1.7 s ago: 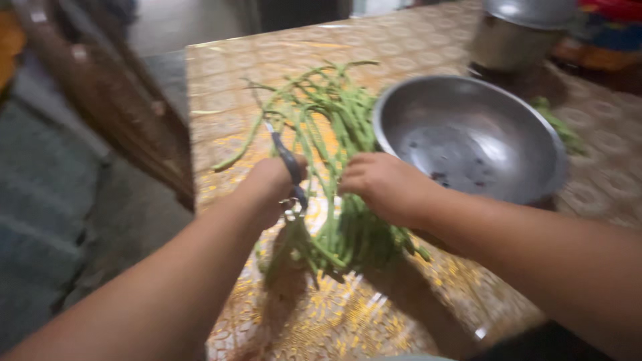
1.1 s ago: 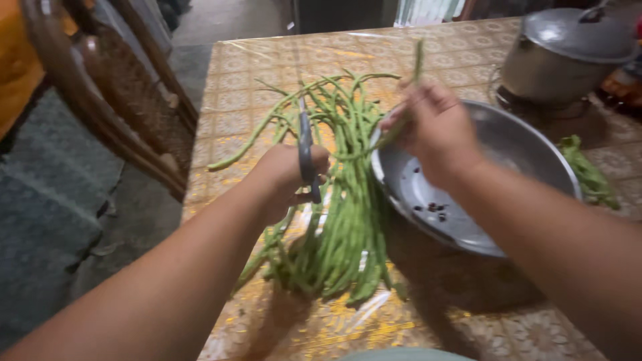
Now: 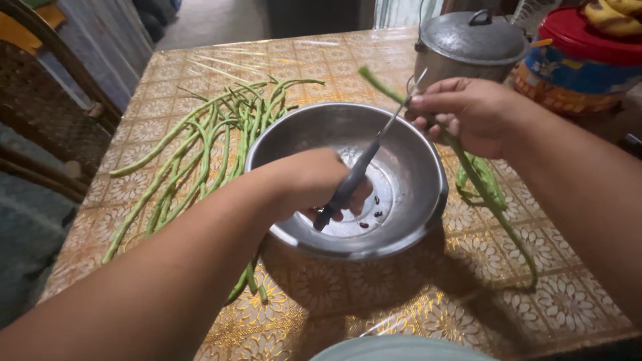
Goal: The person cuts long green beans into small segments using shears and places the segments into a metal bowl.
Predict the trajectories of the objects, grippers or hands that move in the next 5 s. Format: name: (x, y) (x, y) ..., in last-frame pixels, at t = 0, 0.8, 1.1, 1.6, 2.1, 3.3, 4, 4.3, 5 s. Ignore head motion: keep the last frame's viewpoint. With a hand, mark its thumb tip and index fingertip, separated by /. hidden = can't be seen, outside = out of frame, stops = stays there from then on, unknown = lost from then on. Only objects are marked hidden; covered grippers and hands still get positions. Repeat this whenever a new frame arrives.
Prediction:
dark-handled shears: (371, 150) (340, 176) (332, 165) (359, 164) (357, 166) (361, 168) (348, 160) stops
long green bean: (461, 155) (445, 187) (450, 185) (435, 167) (435, 167) (435, 161) (416, 159) (392, 138) (400, 121)
left hand: (369, 195)/(357, 209) (348, 205)/(346, 214) (346, 197)/(346, 204) (364, 209)/(356, 217) (360, 210)/(353, 219) (365, 210)/(357, 218) (354, 202)/(354, 210) (353, 207)/(354, 214) (359, 205)/(358, 212)
right hand: (421, 99)/(420, 99) (400, 158)/(396, 157) (416, 153)/(407, 149) (393, 135)/(386, 129) (389, 143)/(380, 138) (402, 134)/(404, 130) (393, 150)/(392, 142) (399, 146)/(395, 144) (405, 130)/(404, 125)

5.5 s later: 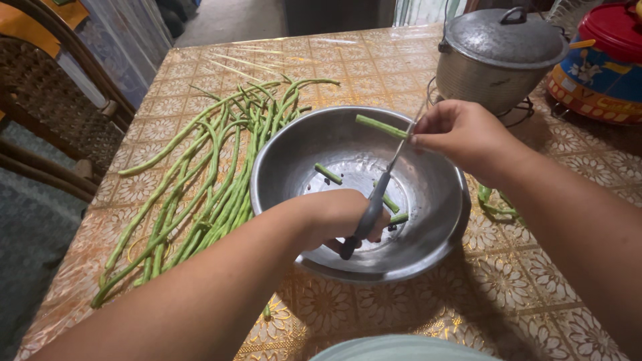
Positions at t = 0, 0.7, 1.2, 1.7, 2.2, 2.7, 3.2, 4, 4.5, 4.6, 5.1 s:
dark-handled shears: (385, 178) (363, 174) (367, 174) (384, 177) (379, 174) (367, 169) (364, 168) (438, 160) (475, 169) (476, 169) (458, 161)
long green bean: (403, 134) (412, 146) (422, 135) (414, 135) (406, 135) (383, 126) (418, 133) (499, 140) (533, 160) (533, 161) (527, 184)
left hand: (386, 227)/(377, 237) (367, 220)/(366, 226) (376, 222)/(370, 230) (383, 226)/(374, 236) (378, 224)/(372, 235) (374, 216)/(373, 221) (380, 210)/(377, 220) (422, 198)/(402, 211) (459, 200)/(444, 214) (460, 200)/(448, 214) (432, 184)/(411, 175)
right hand: (415, 141)/(414, 133) (426, 154)/(422, 149) (431, 142)/(427, 140) (424, 138)/(421, 135) (427, 121)/(417, 133) (426, 139)/(423, 129) (436, 122)/(434, 116) (488, 124)/(488, 124) (521, 139)/(527, 143) (523, 141)/(528, 145) (525, 168)/(518, 168)

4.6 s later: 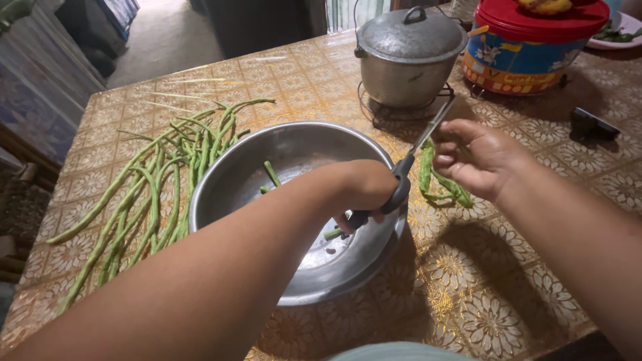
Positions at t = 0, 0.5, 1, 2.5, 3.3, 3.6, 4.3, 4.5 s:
dark-handled shears: (406, 162) (391, 157) (266, 155) (84, 197) (176, 140) (306, 137) (467, 138) (483, 143)
long green bean: (456, 143) (459, 164) (351, 196) stops
long green bean: hidden hidden hidden (144, 253) (349, 189) (434, 190) (538, 198) (555, 203)
left hand: (398, 194)/(393, 209) (373, 184)/(353, 179) (295, 189)/(298, 199) (123, 221)/(115, 230) (219, 194)/(218, 194) (323, 188)/(318, 203) (456, 185)/(422, 205) (474, 193)/(436, 209)
right hand: (444, 127)/(449, 129) (454, 150)/(448, 151) (356, 116)/(348, 131) (157, 234)/(107, 184) (358, 69)/(338, 74) (440, 81)/(422, 82) (533, 101)/(514, 109) (544, 108)/(530, 114)

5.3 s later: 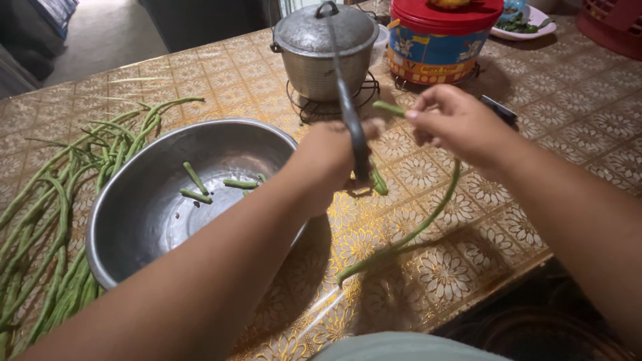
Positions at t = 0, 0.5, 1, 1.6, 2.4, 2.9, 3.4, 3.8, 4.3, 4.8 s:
dark-handled shears: (348, 108) (236, 84) (226, 167) (211, 179) (222, 191) (224, 193) (232, 182) (235, 169) (233, 171) (223, 177)
long green bean: (449, 191) (404, 189) (357, 160) (328, 172) (347, 156) (359, 159) (350, 149) (338, 154) (330, 151) (346, 154)
left hand: (381, 123)/(371, 144) (278, 118)/(282, 123) (239, 219)/(233, 235) (227, 226)/(228, 237) (242, 230)/(240, 238) (248, 232)/(248, 239) (249, 228)/(244, 241) (255, 207)/(247, 221) (247, 220)/(250, 225) (247, 220)/(246, 227)
right hand: (413, 114)/(413, 119) (357, 132)/(350, 132) (318, 100)/(316, 106) (269, 136)/(273, 132) (311, 136)/(312, 146) (312, 133)/(314, 140) (311, 110)/(306, 124) (288, 123)/(287, 131) (285, 126)/(291, 134) (302, 128)/(306, 130)

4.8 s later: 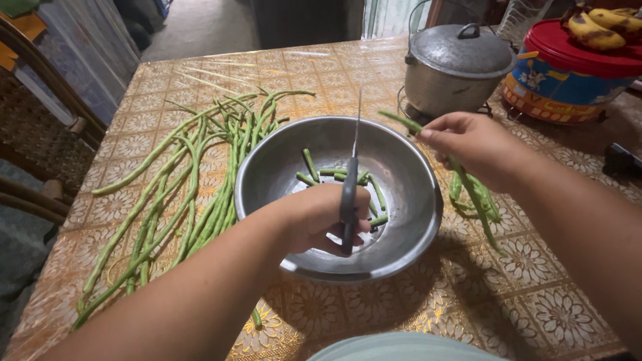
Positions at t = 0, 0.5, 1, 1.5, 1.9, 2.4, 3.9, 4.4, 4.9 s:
dark-handled shears: (352, 167) (380, 172) (378, 172) (345, 166) (358, 176) (366, 169) (365, 181) (369, 181) (349, 175)
long green bean: (460, 172) (447, 166) (443, 159) (415, 140) (426, 126) (403, 136) (413, 139) (401, 142) (374, 137)
left hand: (365, 212)/(362, 218) (384, 219)/(375, 228) (380, 215)/(375, 226) (351, 207)/(350, 214) (364, 216)/(357, 226) (370, 216)/(364, 227) (367, 227)/(360, 234) (369, 225)/(361, 234) (353, 220)/(348, 226)
right hand: (424, 138)/(421, 141) (412, 134)/(414, 129) (409, 137)/(408, 128) (428, 153)/(424, 157) (431, 137)/(430, 138) (408, 144)/(407, 142) (418, 142)/(410, 137) (411, 151)/(404, 142) (427, 148)/(427, 148)

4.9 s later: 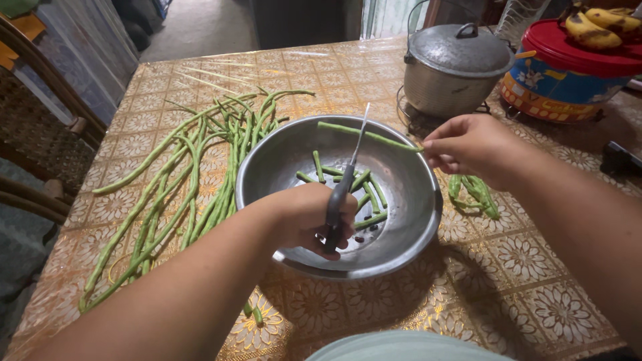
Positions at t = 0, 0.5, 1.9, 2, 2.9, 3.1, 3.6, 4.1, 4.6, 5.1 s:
dark-handled shears: (349, 173) (348, 175) (379, 181) (377, 181) (353, 178) (325, 163) (226, 139) (221, 171) (190, 121) (263, 100)
long green bean: (373, 136) (368, 138) (383, 123) (380, 124) (416, 142) hidden hidden hidden hidden hidden
short green bean: hidden hidden hidden hidden hidden hidden hidden hidden (220, 139) (315, 169)
left hand: (353, 218)/(348, 225) (356, 220)/(350, 225) (382, 228)/(375, 239) (381, 226)/(373, 238) (363, 204)/(362, 219) (338, 191)/(337, 204) (245, 169)/(241, 177) (228, 199)/(226, 204) (215, 135)/(220, 139) (298, 99)/(296, 106)
right hand: (426, 147)/(426, 147) (423, 148)/(422, 146) (412, 135)/(411, 137) (409, 133)/(406, 136) (423, 144)/(421, 142) (457, 161)/(457, 164) (445, 146)/(444, 146) (427, 144)/(423, 142) (391, 135)/(391, 126) (312, 158)/(308, 158)

